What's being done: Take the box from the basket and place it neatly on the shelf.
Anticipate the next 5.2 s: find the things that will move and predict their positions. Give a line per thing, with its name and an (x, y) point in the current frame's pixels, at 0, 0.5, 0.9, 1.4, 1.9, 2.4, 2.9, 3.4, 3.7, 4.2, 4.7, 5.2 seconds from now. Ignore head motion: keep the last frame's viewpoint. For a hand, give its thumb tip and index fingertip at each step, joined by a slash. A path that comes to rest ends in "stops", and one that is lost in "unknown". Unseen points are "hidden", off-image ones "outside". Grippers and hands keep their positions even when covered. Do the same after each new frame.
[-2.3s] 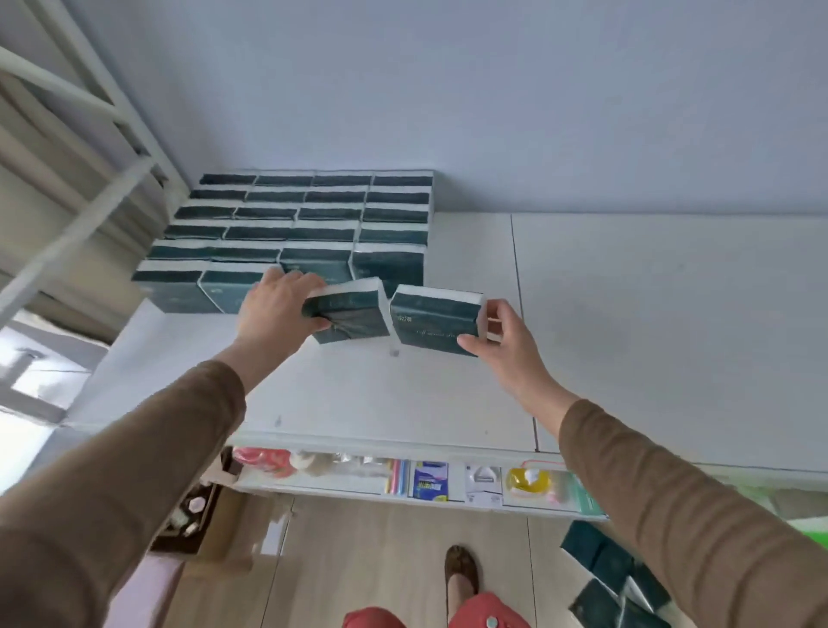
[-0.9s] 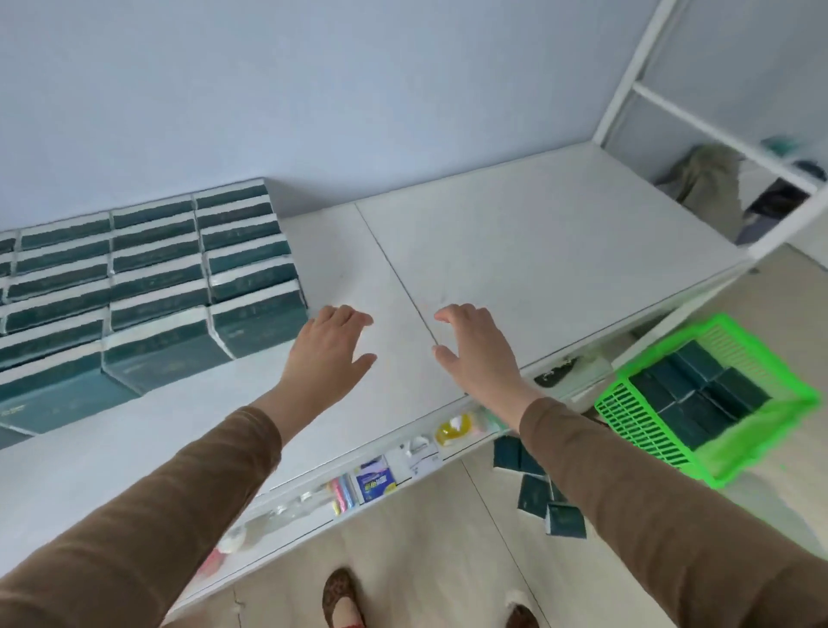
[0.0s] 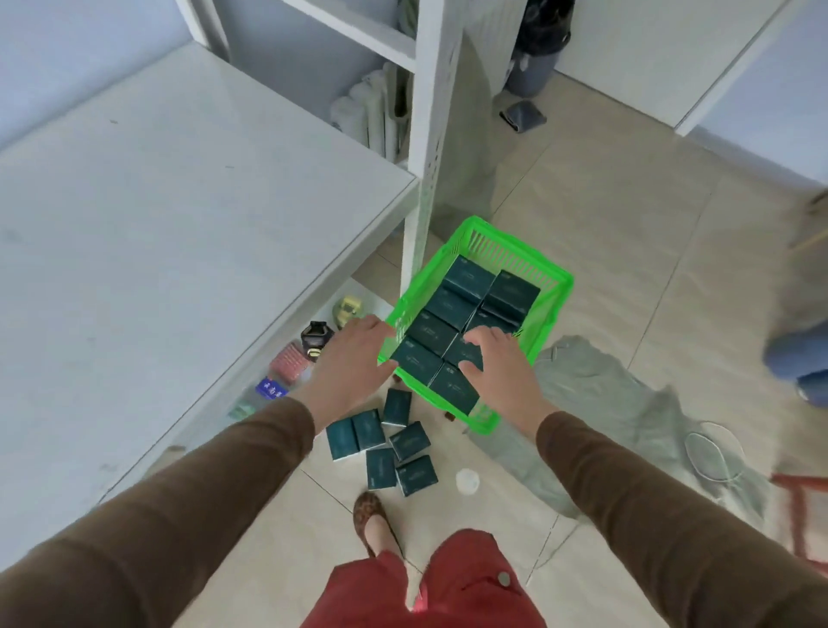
dark green tissue pack: (468, 277) (468, 277) (479, 281) (467, 300) (374, 351) outside outside outside outside outside outside outside
dark green tissue pack: (512, 294) (512, 294) (508, 288) (501, 300) (442, 320) (51, 513) outside outside outside outside stops
left hand: (395, 360)/(394, 333) (463, 295)/(461, 280) (463, 270)/(476, 257) (455, 294)/(456, 284) (376, 374)/(360, 353) outside outside outside outside outside outside (323, 464)/(319, 423)
right hand: (464, 362)/(468, 339) (533, 297)/(535, 285) (538, 285)/(528, 276) (515, 308)/(523, 294) (470, 333)/(471, 292) (36, 593)/(68, 497) outside outside outside outside outside (409, 415)/(405, 394)

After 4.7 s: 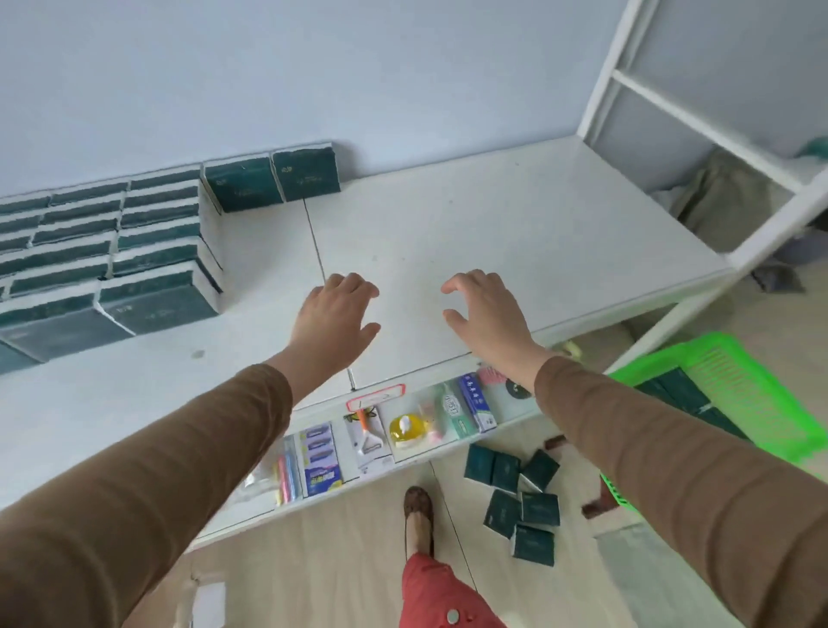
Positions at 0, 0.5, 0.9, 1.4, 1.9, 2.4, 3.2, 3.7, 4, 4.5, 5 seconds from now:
dark green tissue pack: (608, 434) (608, 434) (608, 434) (608, 434) (608, 439) (637, 388) (319, 297) (250, 201) (239, 193) stops
dark green tissue pack: (636, 472) (636, 472) (636, 472) (636, 472) (627, 469) (696, 414) (425, 277) (332, 192) (308, 186) stops
left hand: (376, 323)/(374, 292) (610, 413)/(614, 386) (655, 423)/(660, 403) (611, 408)/(621, 407) (600, 421)/(610, 417) (630, 400)/(620, 378) (298, 315)/(288, 277) (229, 208)/(228, 180) (218, 199)/(212, 171) (222, 206)/(212, 184) (302, 245)/(295, 220)
right hand: (451, 309)/(448, 291) (689, 420)/(686, 404) (731, 427)/(730, 412) (663, 467)/(666, 455) (648, 489)/(648, 470) (701, 433)/(708, 413) (453, 288)/(458, 259) (358, 209)/(360, 192) (334, 198)/(336, 184) (326, 195)/(328, 177) (389, 243)/(383, 232)

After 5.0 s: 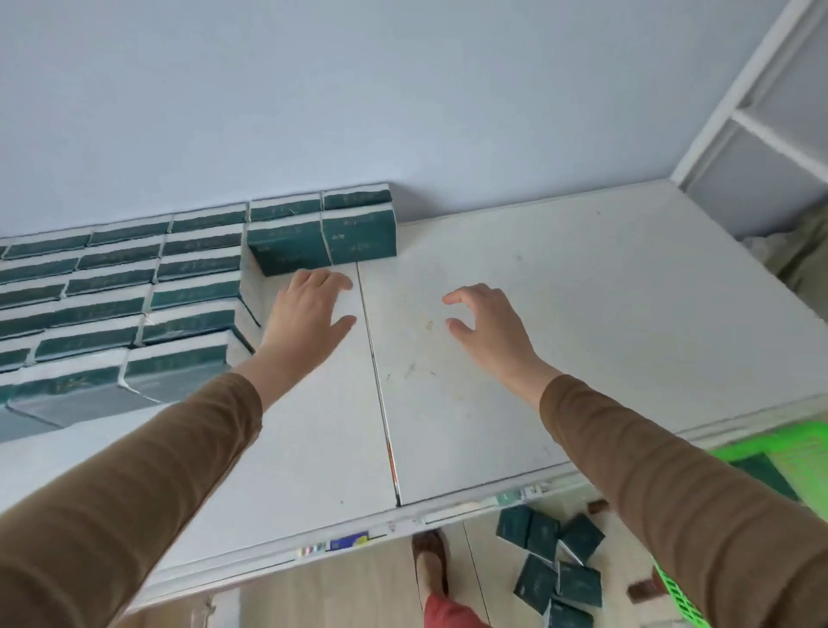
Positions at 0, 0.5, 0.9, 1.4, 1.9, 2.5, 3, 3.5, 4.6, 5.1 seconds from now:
dark green tissue pack: (701, 504) (701, 504) (701, 504) (701, 504) (699, 519) (764, 483) (506, 349) (311, 270) (294, 266) (280, 258)
dark green tissue pack: (739, 556) (739, 556) (739, 556) (739, 556) (727, 558) outside (648, 342) (404, 275) (359, 249) (359, 249)
left hand: (352, 317)/(347, 286) (610, 530)/(621, 495) (794, 596)/(803, 563) (721, 513)/(728, 498) (689, 497)/(710, 490) (790, 513)/(769, 475) (517, 377)/(505, 340) (290, 281)/(284, 246) (293, 288)/(284, 243) (548, 469)/(549, 422)
right hand: (453, 319)/(447, 303) (727, 581)/(722, 547) outside (794, 587)/(802, 573) (746, 590)/(757, 565) outside (695, 367)/(701, 339) (428, 290)/(438, 268) (408, 281)/(416, 252) (642, 483)/(639, 446)

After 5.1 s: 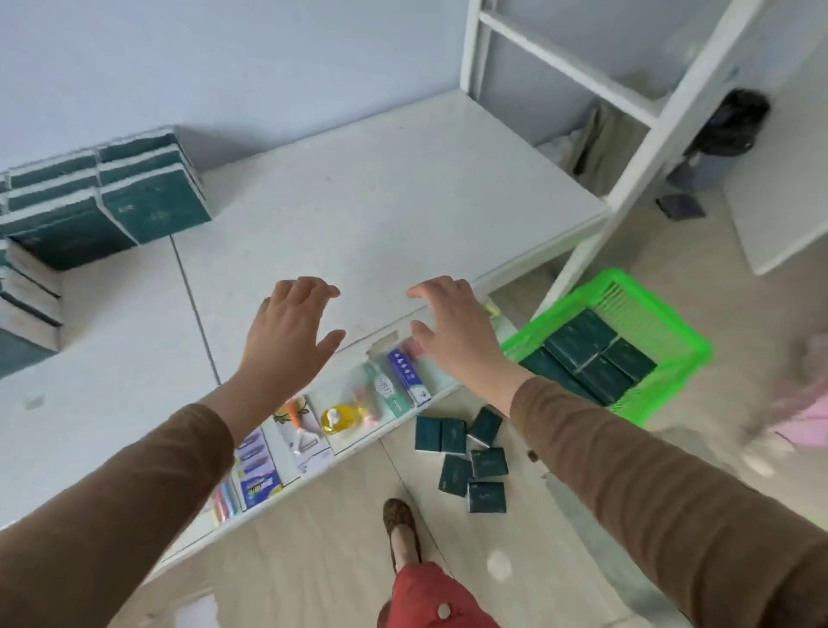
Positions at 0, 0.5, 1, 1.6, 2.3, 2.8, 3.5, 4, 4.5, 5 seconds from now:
dark green tissue pack: (569, 344) (569, 344) (569, 344) (565, 361) (471, 356) (145, 362) (68, 248) (79, 252) (64, 245) (64, 245)
dark green tissue pack: (608, 370) (608, 370) (608, 370) (592, 374) (548, 345) (276, 313) (171, 222) (160, 222) (154, 214) (154, 214)
left hand: (341, 335)/(335, 296) (559, 373)/(560, 346) (563, 342)/(571, 333) (551, 346)/(561, 334) (465, 374)/(454, 349) (116, 397)/(92, 367) (39, 260)/(17, 228) (44, 265)/(12, 234) (207, 272)/(198, 229) (500, 339)/(507, 304)
right hand: (416, 322)/(412, 295) (610, 381)/(613, 365) (622, 375)/(624, 367) (604, 389)/(612, 369) (566, 359)/(576, 332) (305, 328)/(312, 290) (204, 234)/(215, 214) (181, 231)/(194, 211) (286, 273)/(298, 242) (559, 357)/(559, 337)

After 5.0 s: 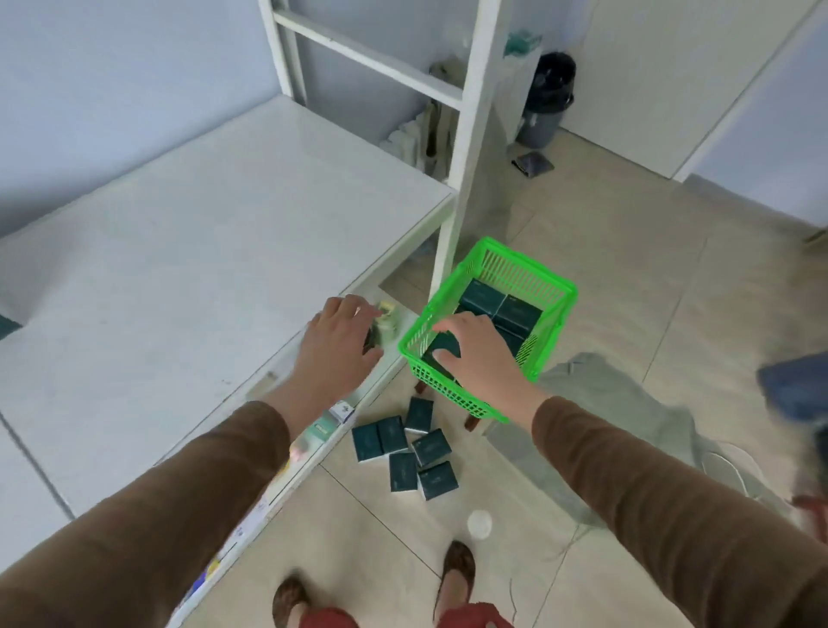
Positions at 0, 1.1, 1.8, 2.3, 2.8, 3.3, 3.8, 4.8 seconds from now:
dark green tissue pack: (483, 297) (483, 297) (483, 310) (405, 336) (52, 499) outside outside hidden
dark green tissue pack: (517, 315) (517, 315) (508, 316) (458, 311) (184, 388) outside outside outside
left hand: (379, 349)/(377, 312) (474, 299)/(477, 285) (466, 309)/(469, 299) (408, 350)/(389, 336) (37, 548)/outside outside outside (276, 342)/(277, 307)
right hand: (438, 349)/(435, 328) (539, 308)/(538, 301) (524, 325)/(526, 315) (478, 317)/(477, 294) (229, 392)/(224, 358) (37, 346)/(40, 321) outside (327, 328)/(324, 304)

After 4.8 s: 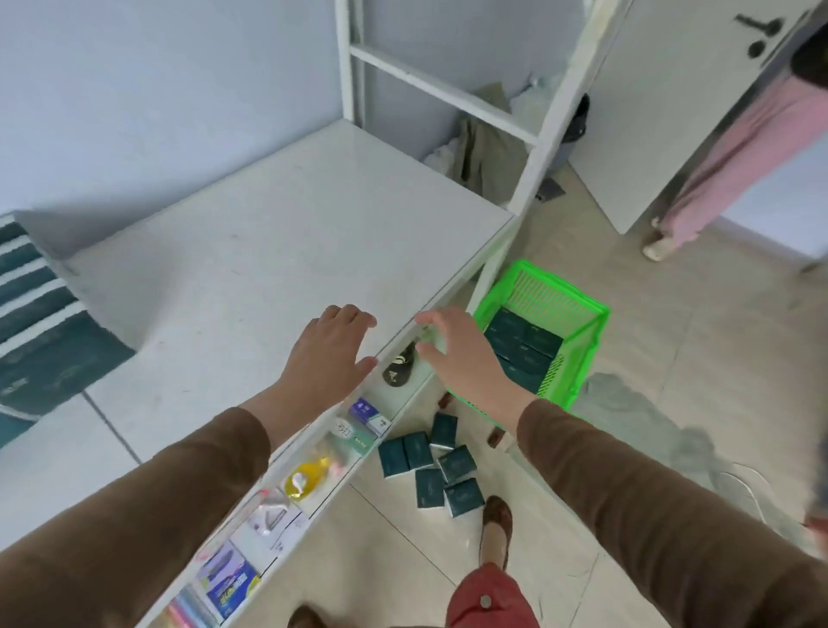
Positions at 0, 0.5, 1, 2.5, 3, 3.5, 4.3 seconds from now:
dark green tissue pack: (476, 390) (476, 390) (476, 390) (278, 398) outside outside outside
dark green tissue pack: (504, 406) (504, 406) (504, 406) (373, 329) (91, 410) (33, 406) (43, 401)
left hand: (374, 356)/(372, 323) (505, 349)/(503, 335) (466, 373)/(473, 370) (280, 433)/(244, 413) outside outside (238, 401)/(216, 355)
right hand: (423, 343)/(418, 321) (546, 354)/(546, 344) (523, 405)/(522, 398) (403, 331)/(390, 300) (152, 397)/(156, 362) (108, 395)/(104, 360) (318, 351)/(306, 328)

